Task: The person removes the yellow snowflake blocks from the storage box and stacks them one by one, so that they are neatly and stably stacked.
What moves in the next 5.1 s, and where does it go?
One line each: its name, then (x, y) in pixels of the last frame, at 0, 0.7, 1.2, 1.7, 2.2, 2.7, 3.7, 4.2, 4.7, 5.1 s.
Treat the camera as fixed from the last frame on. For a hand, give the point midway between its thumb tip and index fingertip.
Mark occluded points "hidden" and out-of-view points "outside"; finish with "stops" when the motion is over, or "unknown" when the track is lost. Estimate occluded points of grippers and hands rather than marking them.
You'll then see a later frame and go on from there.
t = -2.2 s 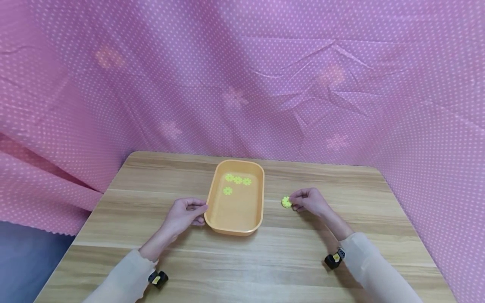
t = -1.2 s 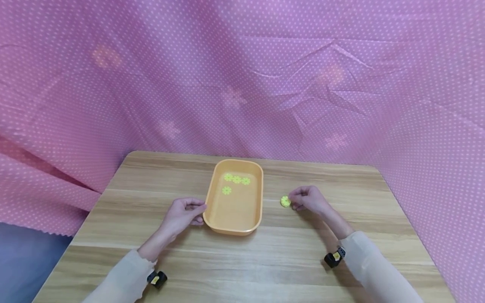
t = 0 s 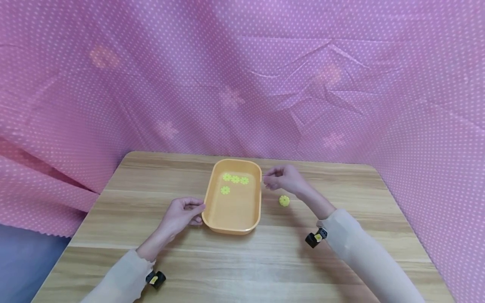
yellow snowflake block: (225, 190) (225, 190) (225, 190) (225, 190) (225, 191) (226, 192) (228, 192) (232, 191) (242, 192) (256, 189)
right hand: (260, 179) (233, 179) (226, 184) (223, 188) (222, 190) (223, 193) (227, 190) (232, 189) (242, 189) (256, 188)

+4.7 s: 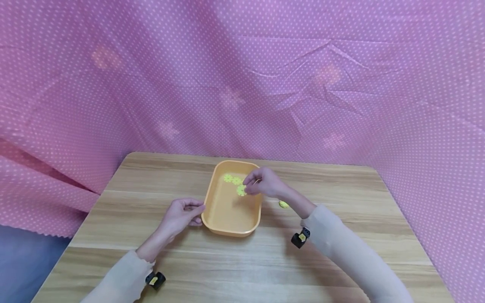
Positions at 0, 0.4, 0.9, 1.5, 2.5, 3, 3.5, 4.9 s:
yellow snowflake block: (242, 190) (255, 188) (272, 189) (284, 193) (284, 200) stops
right hand: (242, 188) (255, 187) (273, 188) (284, 192) (284, 197) (283, 198) (284, 199) (269, 179)

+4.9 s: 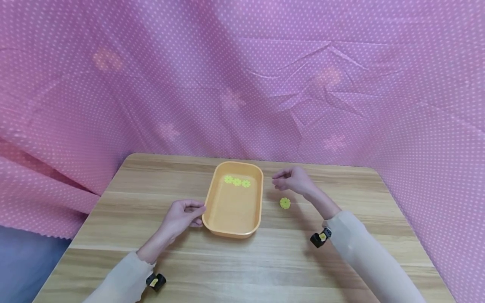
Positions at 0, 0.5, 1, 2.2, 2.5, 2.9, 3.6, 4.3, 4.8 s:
right hand: (269, 181) (251, 176) (237, 174) (231, 180) (232, 181) (232, 183) (232, 190) stops

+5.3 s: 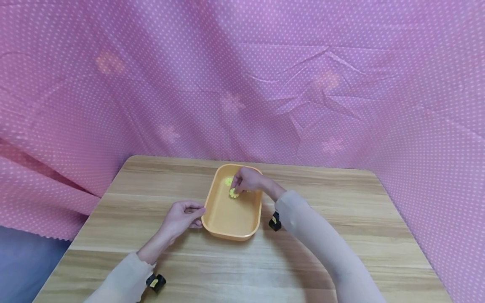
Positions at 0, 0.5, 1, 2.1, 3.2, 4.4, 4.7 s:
yellow snowflake block: (233, 194) (236, 191) (243, 191) (278, 190) (284, 202) stops
right hand: (231, 191) (234, 188) (242, 187) (278, 188) (284, 199) stops

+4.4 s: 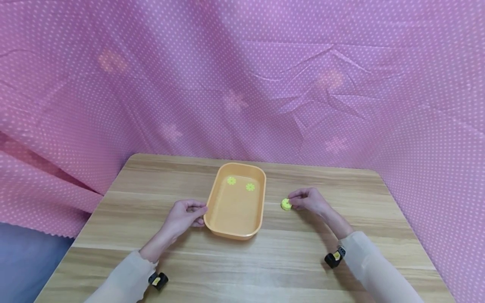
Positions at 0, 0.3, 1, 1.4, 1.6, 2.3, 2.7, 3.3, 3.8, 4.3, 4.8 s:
yellow snowflake block: (251, 187) (251, 187) (251, 187) (251, 187) (251, 187) (251, 187) (251, 187) (249, 188) (244, 191) stops
right hand: (285, 200) (287, 197) (278, 186) (264, 179) (258, 176) (243, 175) (241, 177) (244, 185) (237, 186) (239, 188) (239, 192)

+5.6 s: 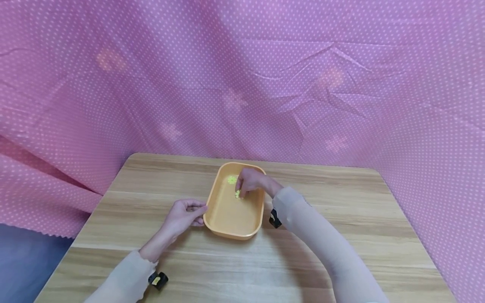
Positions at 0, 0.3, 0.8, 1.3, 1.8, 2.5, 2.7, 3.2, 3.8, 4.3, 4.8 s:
yellow snowflake block: (238, 194) (239, 194) (240, 191) (243, 189) (250, 185) (264, 186) (272, 188) (284, 193) (287, 200) stops
right hand: (237, 194) (236, 193) (237, 189) (241, 187) (249, 184) (264, 185) (271, 187) (284, 192) (287, 197) stops

